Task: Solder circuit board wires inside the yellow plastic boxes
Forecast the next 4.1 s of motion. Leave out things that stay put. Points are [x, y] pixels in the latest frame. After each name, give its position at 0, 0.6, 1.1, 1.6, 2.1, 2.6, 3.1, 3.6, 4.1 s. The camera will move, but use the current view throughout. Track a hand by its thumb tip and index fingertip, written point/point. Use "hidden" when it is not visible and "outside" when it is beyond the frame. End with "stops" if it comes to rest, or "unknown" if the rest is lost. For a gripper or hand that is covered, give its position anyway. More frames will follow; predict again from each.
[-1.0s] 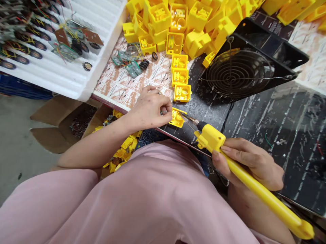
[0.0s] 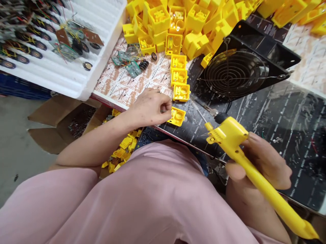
yellow soldering gun: [232, 168] [234, 167] [240, 171] [256, 168] [243, 157] [241, 165] [241, 161] [242, 167] [219, 143]
yellow plastic box: [181, 92] [181, 92] [181, 92] [170, 125] stops
yellow plastic box: [179, 77] [179, 77] [179, 77] [173, 108] [171, 110] stops
yellow plastic box: [178, 62] [178, 62] [178, 62] [176, 91] [173, 94] stops
yellow plastic box: [174, 44] [174, 44] [174, 44] [174, 44] [177, 67] [175, 80] stops
yellow plastic box: hidden hidden hidden hidden hidden [168, 59] [172, 60] [176, 63] [180, 65]
left hand: [167, 110]/[166, 112] [156, 119]/[156, 120] [149, 104]/[152, 104] [182, 103]/[186, 86] [172, 76]/[180, 70] [165, 62]/[172, 53] [167, 50]/[175, 49] unknown

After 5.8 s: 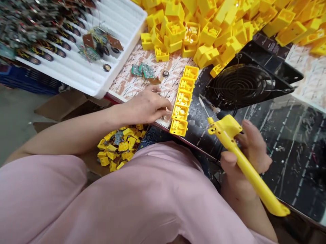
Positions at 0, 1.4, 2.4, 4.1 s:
yellow soldering gun: hidden [239, 175] [248, 175] [257, 178]
left hand: [167, 109]/[167, 112] [171, 119]/[167, 122] [172, 120]/[168, 121] [170, 114]/[168, 119]

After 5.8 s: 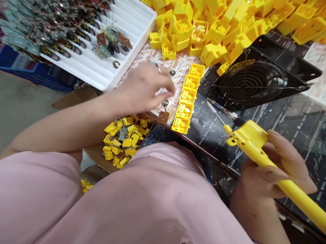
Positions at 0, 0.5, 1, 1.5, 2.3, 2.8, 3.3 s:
yellow soldering gun: [267, 165] [261, 156] [283, 139] [258, 161] [237, 154] [235, 153] [256, 160]
left hand: [171, 92]/[171, 94] [167, 41]/[169, 46] [174, 99]/[174, 101] [175, 108]/[173, 111] [178, 103]/[175, 105] stops
right hand: [259, 169]/[275, 138] [232, 144]/[274, 125] [241, 125]/[266, 101] [224, 143]/[244, 125] [208, 136]/[212, 144] [208, 135]/[214, 140] [223, 140]/[253, 126]

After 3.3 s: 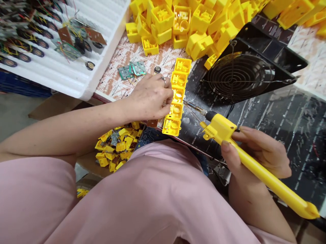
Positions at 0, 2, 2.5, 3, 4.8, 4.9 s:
yellow soldering gun: [247, 160] hidden [243, 158] hidden [225, 122] [222, 118]
small wired circuit board: [125, 72] [125, 72] [125, 72] [125, 72] [126, 78] [131, 76]
left hand: [167, 104]/[163, 104] [160, 101]/[161, 109] [165, 108]/[163, 113] [167, 109]/[162, 113] [129, 78]/[137, 80] [131, 70]/[139, 71]

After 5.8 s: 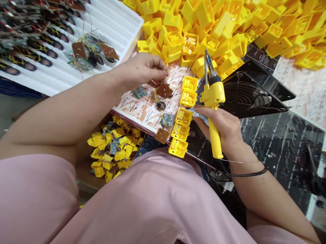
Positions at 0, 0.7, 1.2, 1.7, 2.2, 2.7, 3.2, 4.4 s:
yellow soldering gun: [213, 112] [230, 142] [212, 119] [232, 140] [260, 168] [240, 164] [248, 170] [250, 175]
left hand: [168, 76]/[168, 77] [150, 88]/[153, 88] [155, 90]/[150, 90] [173, 110]/[175, 111] [175, 109]/[175, 109] [180, 108]/[176, 108] [181, 108]/[175, 108] [177, 116]/[175, 118]
right hand: [195, 116]/[194, 112] [206, 136]/[207, 134] [192, 123]/[193, 116] unknown

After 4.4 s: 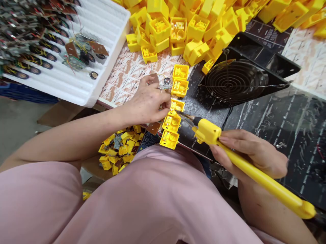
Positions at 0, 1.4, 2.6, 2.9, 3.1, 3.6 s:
yellow soldering gun: [239, 163] [239, 133] [255, 134] [233, 141] [225, 135] [235, 139]
yellow plastic box: [180, 87] [181, 87] [177, 97] stops
small wired circuit board: [153, 80] hidden [151, 111] stops
left hand: [167, 107]/[167, 110] [172, 88]/[174, 82] [165, 91]/[169, 93] [167, 91]/[170, 93] stops
right hand: [209, 144]/[214, 142] [200, 130]/[209, 106] [240, 121]/[258, 99] [205, 125]/[217, 112] [196, 123]/[201, 119] [208, 121]/[210, 118]

